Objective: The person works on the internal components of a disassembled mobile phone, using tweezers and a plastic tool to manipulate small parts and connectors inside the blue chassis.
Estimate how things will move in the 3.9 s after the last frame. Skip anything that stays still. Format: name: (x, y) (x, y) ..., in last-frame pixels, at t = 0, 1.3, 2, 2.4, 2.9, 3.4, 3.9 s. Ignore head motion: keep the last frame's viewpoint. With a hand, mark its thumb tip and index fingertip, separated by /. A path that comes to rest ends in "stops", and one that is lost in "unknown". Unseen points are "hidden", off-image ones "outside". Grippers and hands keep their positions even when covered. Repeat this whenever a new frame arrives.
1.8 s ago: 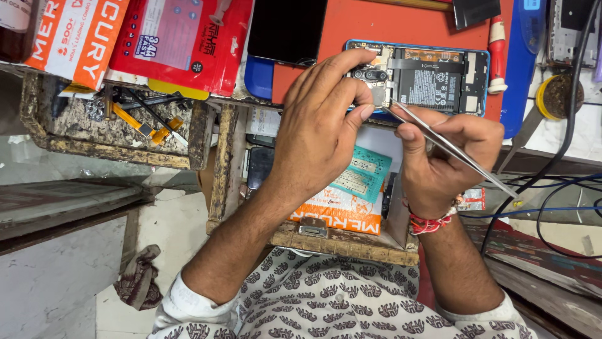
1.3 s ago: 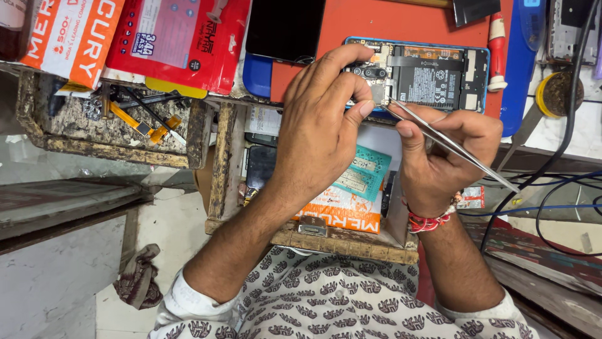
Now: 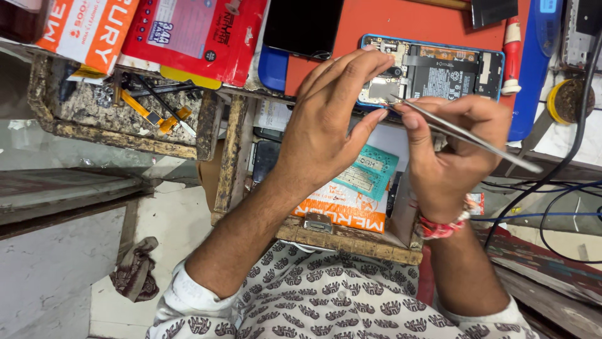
opened blue phone chassis: (431, 77) (425, 76) (417, 76) (414, 74) (414, 74) (424, 76) (427, 76)
long metal tweezers: (463, 135) (451, 112) (443, 51) (424, 46) (431, 48) (480, 74) (471, 118)
right hand: (409, 109)/(451, 107) (408, 102)/(426, 97) (410, 91)/(424, 56) (398, 82)/(404, 55) (407, 84)/(422, 52) (410, 95)/(440, 79) (411, 109)/(433, 106)

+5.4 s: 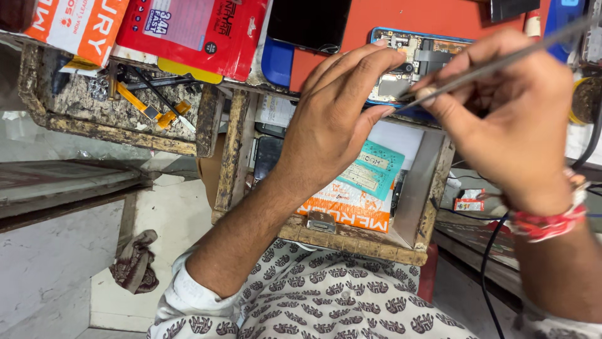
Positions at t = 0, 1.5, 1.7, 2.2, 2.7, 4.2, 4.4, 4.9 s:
long metal tweezers: (494, 66) (474, 127) (479, 124) (488, 145) (484, 143) (486, 137) (486, 138) (500, 134)
left hand: (388, 113)/(392, 60) (386, 111)/(396, 68) (389, 112)/(394, 75) (387, 115)/(395, 77) stops
right hand: (429, 88)/(451, 75) (423, 112)/(452, 116) (431, 109)/(461, 112) (431, 118)/(466, 118) (426, 117)/(457, 118) (422, 110)/(449, 116) (424, 111)/(451, 114) (437, 111)/(472, 110)

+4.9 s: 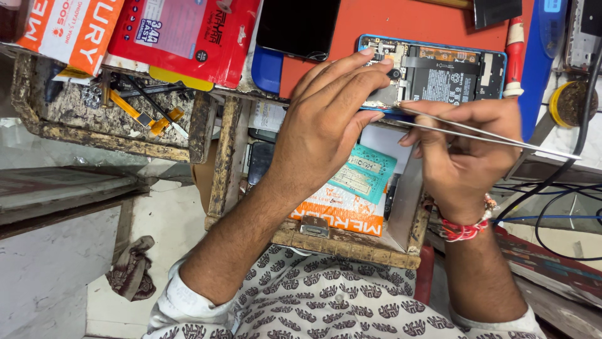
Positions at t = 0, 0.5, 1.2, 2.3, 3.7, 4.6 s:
long metal tweezers: (487, 136) (501, 169) (488, 163) (495, 155) (467, 165) (455, 172)
left hand: (377, 118)/(381, 83) (386, 121)/(390, 85) (399, 123)/(392, 80) stops
right hand: (425, 114)/(459, 112) (441, 132)/(466, 135) (434, 123)/(450, 127) (433, 127)/(456, 125) (412, 128)/(444, 126) (411, 133)/(438, 133)

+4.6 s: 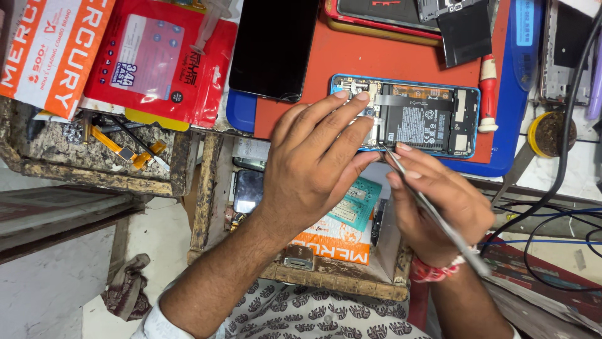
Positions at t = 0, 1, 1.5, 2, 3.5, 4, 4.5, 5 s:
opened blue phone chassis: (404, 116) (408, 118) (428, 116) (424, 121) (407, 134) stops
long metal tweezers: (433, 209) (477, 199) (466, 183) (490, 178) (547, 191) (508, 202) (521, 200) (511, 195)
left hand: (376, 158)/(368, 120) (385, 157)/(373, 74) (415, 162)/(380, 120) (391, 210)/(386, 180) (434, 204)/(428, 117) (433, 200)/(425, 117) (423, 184)/(424, 120) (434, 202)/(427, 119)
right hand: (390, 167)/(415, 169) (458, 186)/(450, 176) (417, 181)/(433, 139) (422, 182)/(450, 146) (508, 170)/(514, 163) (466, 166)/(483, 162) (482, 158)/(489, 154) (469, 151)/(479, 154)

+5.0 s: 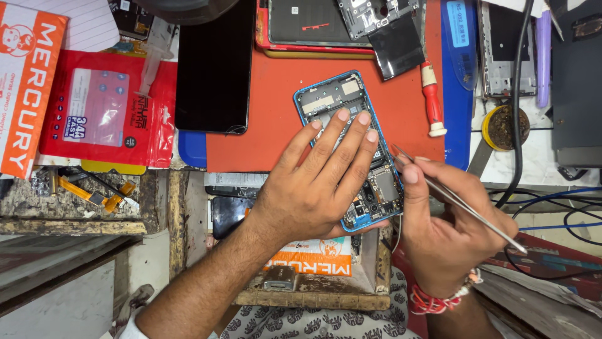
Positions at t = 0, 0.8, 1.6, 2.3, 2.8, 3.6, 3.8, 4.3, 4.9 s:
long metal tweezers: (458, 200) (431, 224) (463, 216) (458, 227) (451, 233) (452, 254) (455, 257) (456, 261) (475, 231)
left hand: (389, 213)/(369, 132) (371, 196)/(366, 134) (361, 181)/(368, 132) (358, 173)/(370, 136) (353, 174)/(371, 145) (356, 183)/(366, 154) (356, 189)/(365, 155) (356, 193)/(363, 156) (371, 201)/(366, 144)
right hand: (413, 159)/(424, 160) (406, 184)/(408, 168) (441, 193)/(443, 179) (432, 205)/(455, 200) (423, 213)/(447, 206) (422, 235)/(447, 226) (424, 236)/(448, 228) (425, 241)/(449, 234) (451, 216)/(468, 203)

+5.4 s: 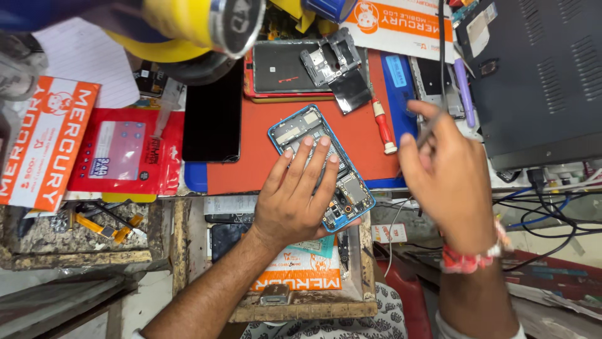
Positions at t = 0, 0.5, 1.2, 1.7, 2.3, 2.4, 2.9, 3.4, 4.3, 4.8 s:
long metal tweezers: (428, 129) (386, 93) stops
thick black cable: (443, 89) (443, 89) (443, 89) (492, 143) (459, 112) (457, 113) (483, 93) (482, 97) (512, 112) (492, 133)
grey metal phone frame: (436, 87) (436, 87) (436, 87) (436, 87) (436, 87) (436, 87) (443, 62) (442, 77) stops
round yellow flux tin: (445, 134) (445, 134) (445, 134) (445, 134) (445, 134) (445, 134) (445, 134) (445, 134) (462, 131) (473, 129)
left hand: (361, 215)/(331, 156) (357, 205)/(326, 150) stops
right hand: (406, 137)/(413, 109) (448, 101)/(450, 79) (473, 133)/(481, 126) (439, 162)/(448, 158) (430, 128)/(437, 126) (429, 125)/(436, 125) (465, 107)/(474, 112) (443, 118)/(448, 109) (434, 151)/(438, 131) (443, 155)/(444, 134)

